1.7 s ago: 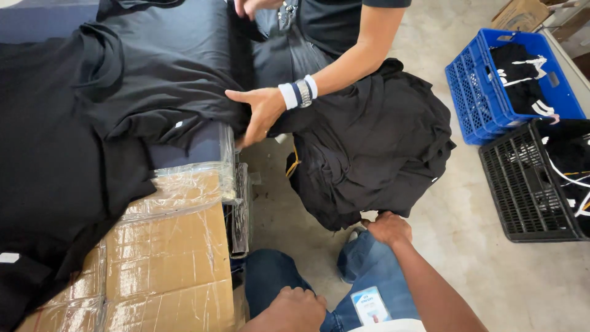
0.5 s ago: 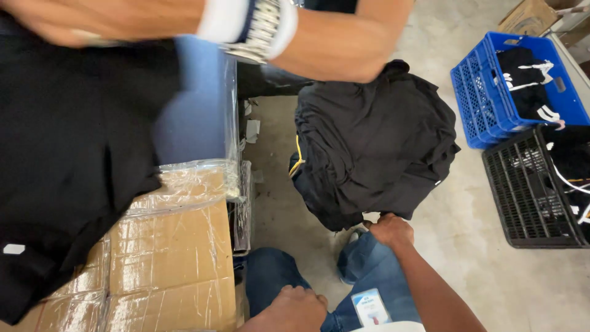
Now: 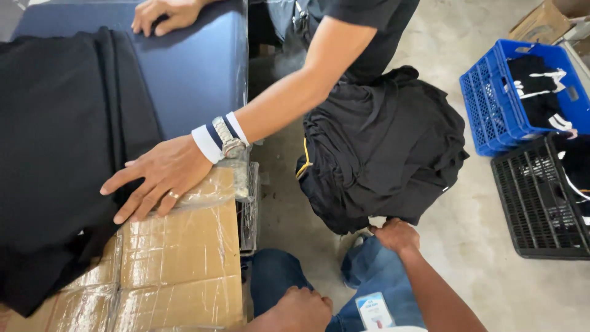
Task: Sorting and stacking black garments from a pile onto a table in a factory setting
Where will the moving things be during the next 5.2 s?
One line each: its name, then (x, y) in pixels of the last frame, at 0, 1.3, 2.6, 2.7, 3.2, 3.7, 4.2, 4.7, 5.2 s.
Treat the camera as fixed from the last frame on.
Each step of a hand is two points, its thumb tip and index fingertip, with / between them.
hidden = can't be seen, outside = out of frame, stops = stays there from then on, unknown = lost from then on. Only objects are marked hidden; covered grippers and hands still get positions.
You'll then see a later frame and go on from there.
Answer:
left hand: (321, 313)/(320, 306) outside/(318, 312) (323, 331)/(322, 314) (320, 328)/(318, 315) outside/(318, 315) outside/(318, 316) outside/(319, 317) (319, 320)/(323, 308) outside/(318, 313)

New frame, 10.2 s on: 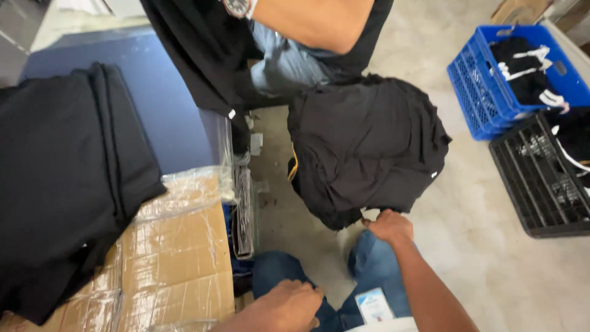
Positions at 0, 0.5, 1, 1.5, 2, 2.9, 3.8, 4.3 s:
left hand: (316, 322)/(312, 303) (317, 324)/(321, 291) (317, 324)/(315, 311) stops

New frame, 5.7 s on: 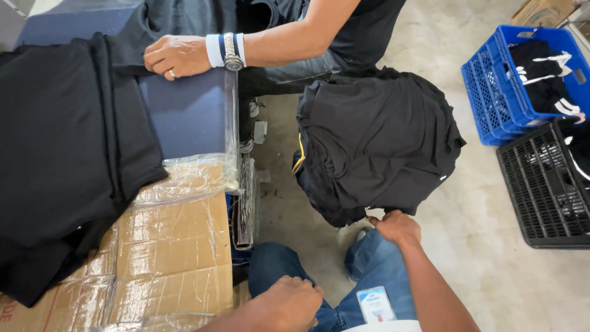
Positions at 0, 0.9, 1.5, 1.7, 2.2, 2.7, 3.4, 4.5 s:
left hand: (314, 321)/(309, 303) (316, 321)/(313, 300) (308, 321)/(310, 300) (312, 297)/(305, 297) (304, 312)/(307, 293) (317, 312)/(310, 292) (311, 320)/(315, 302) (318, 317)/(314, 299)
right hand: (367, 216)/(387, 220) (369, 219)/(384, 227) (368, 218)/(387, 223) (371, 217)/(390, 222) (372, 217)/(388, 226) (370, 218)/(387, 232) (369, 217)/(389, 222) (367, 217)/(388, 220)

